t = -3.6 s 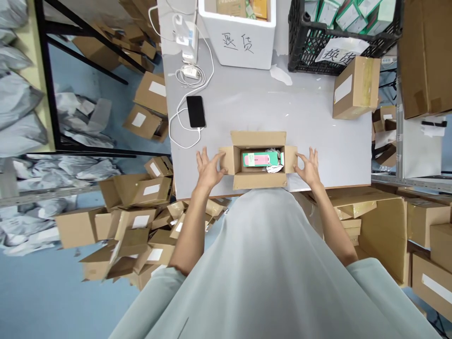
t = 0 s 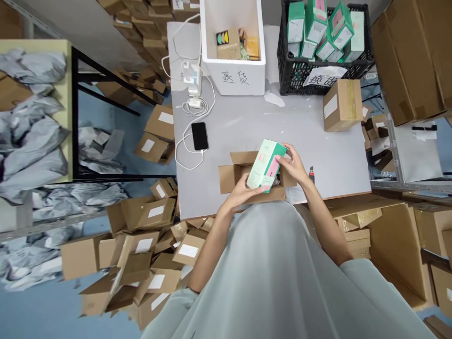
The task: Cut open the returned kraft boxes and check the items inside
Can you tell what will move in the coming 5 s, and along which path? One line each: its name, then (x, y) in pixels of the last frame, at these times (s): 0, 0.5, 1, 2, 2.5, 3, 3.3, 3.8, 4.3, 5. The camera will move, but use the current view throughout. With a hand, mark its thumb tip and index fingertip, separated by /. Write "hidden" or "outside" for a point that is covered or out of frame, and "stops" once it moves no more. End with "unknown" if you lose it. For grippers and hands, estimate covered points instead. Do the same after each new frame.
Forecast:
green and pink product box: (266, 166) (264, 169) (256, 172) (258, 181) (273, 182) (278, 185) (284, 189) (286, 186) (281, 186) (275, 188)
left hand: (265, 186)/(257, 176) (261, 190)/(263, 181) (257, 197)/(243, 175) (259, 205)/(248, 184) (266, 203)/(260, 186) (272, 200)/(263, 188) (271, 204)/(271, 191) (281, 206)/(272, 185) (272, 207)/(265, 184) (259, 203)/(264, 194)
right hand: (276, 155)/(277, 144) (272, 161)/(276, 144) (257, 166)/(271, 151) (261, 180)/(281, 157) (284, 176)/(290, 152) (286, 178)/(285, 154) (300, 178)/(292, 154) (296, 177)/(295, 157) (292, 176)/(290, 160) (289, 181)/(286, 160)

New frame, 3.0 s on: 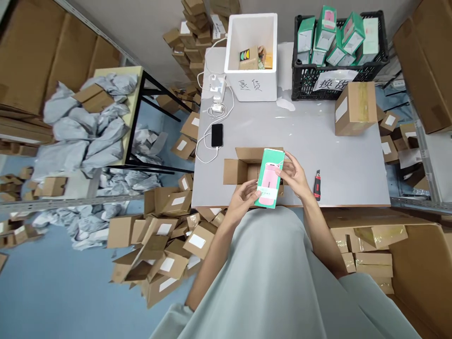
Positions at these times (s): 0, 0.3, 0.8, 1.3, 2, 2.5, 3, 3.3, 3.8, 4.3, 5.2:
left hand: (261, 190)/(258, 180) (259, 193)/(265, 184) (268, 197)/(266, 179) (260, 197)/(259, 177) (251, 194)/(258, 187) (257, 194)/(258, 180) (259, 190)/(260, 175) (261, 193)/(262, 180) (265, 197)/(261, 177) (254, 195)/(259, 182) (258, 192)/(262, 179)
right hand: (276, 170)/(282, 149) (287, 169)/(285, 148) (284, 168)/(289, 151) (280, 166)/(284, 154) (276, 170)/(279, 152) (276, 164)/(281, 148) (274, 164)/(281, 150) (281, 162)/(284, 146) (279, 163)/(285, 151) stops

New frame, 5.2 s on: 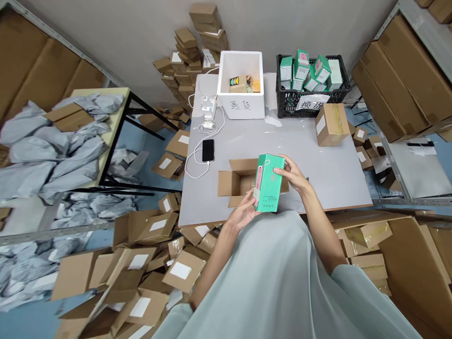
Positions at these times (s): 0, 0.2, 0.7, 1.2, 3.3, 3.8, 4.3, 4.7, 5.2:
green and pink product box: (268, 183) (268, 180) (267, 184) (268, 178) (257, 168) (280, 134) (329, 99) (321, 69) (316, 66)
left hand: (255, 198)/(257, 187) (261, 199)/(257, 185) (253, 199)/(257, 193) (245, 182)/(252, 179) (241, 173)/(245, 175) (274, 144)/(268, 145) (327, 113)/(316, 111) (320, 78)/(313, 77) (313, 80)/(311, 79)
right hand: (273, 171)/(273, 158) (270, 170)/(274, 158) (272, 172)/(272, 160) (269, 185)/(273, 169) unknown

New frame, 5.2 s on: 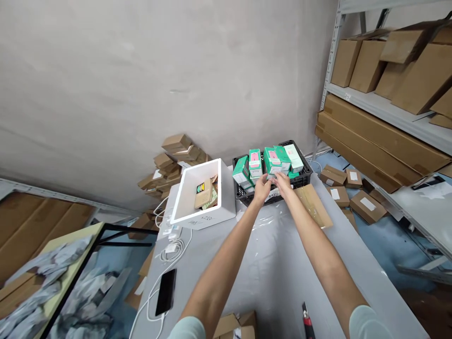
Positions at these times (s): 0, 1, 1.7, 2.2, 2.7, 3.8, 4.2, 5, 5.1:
open kraft box with paper filling: (235, 330) outside outside hidden hidden hidden hidden hidden hidden
left hand: (273, 178)/(271, 174) outside unknown
right hand: (273, 169)/(275, 170) outside outside unknown

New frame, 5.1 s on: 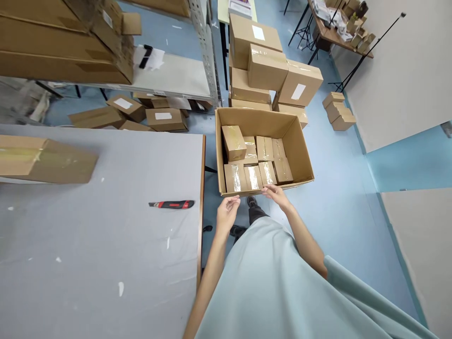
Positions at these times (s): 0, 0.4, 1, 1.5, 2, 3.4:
left hand: (239, 199)/(236, 201) (244, 182)/(246, 185) (241, 183)/(242, 189) (242, 184)/(243, 189) (242, 183)/(243, 188) (232, 148)/(227, 147)
right hand: (262, 187)/(261, 186) (261, 179)/(259, 178) (258, 181)/(257, 186) (259, 182)/(258, 186) (259, 181)/(258, 185) (243, 150)/(242, 151)

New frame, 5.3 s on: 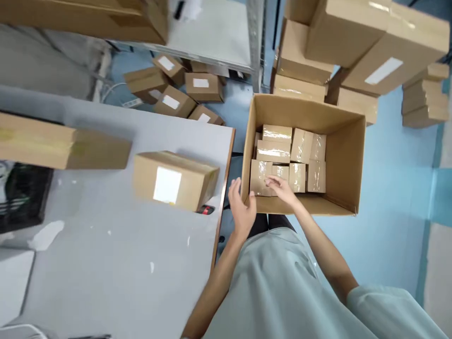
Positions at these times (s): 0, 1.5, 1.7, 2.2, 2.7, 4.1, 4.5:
taped kraft parcel: (261, 177) (268, 172) (269, 175) (113, 264) hidden (163, 231) (163, 231)
taped kraft parcel: (280, 174) (280, 174) (280, 174) (280, 174) (280, 174) (277, 178) (280, 183)
left hand: (250, 193)/(239, 180) (267, 185)/(252, 177) (261, 197)/(244, 182) outside unknown

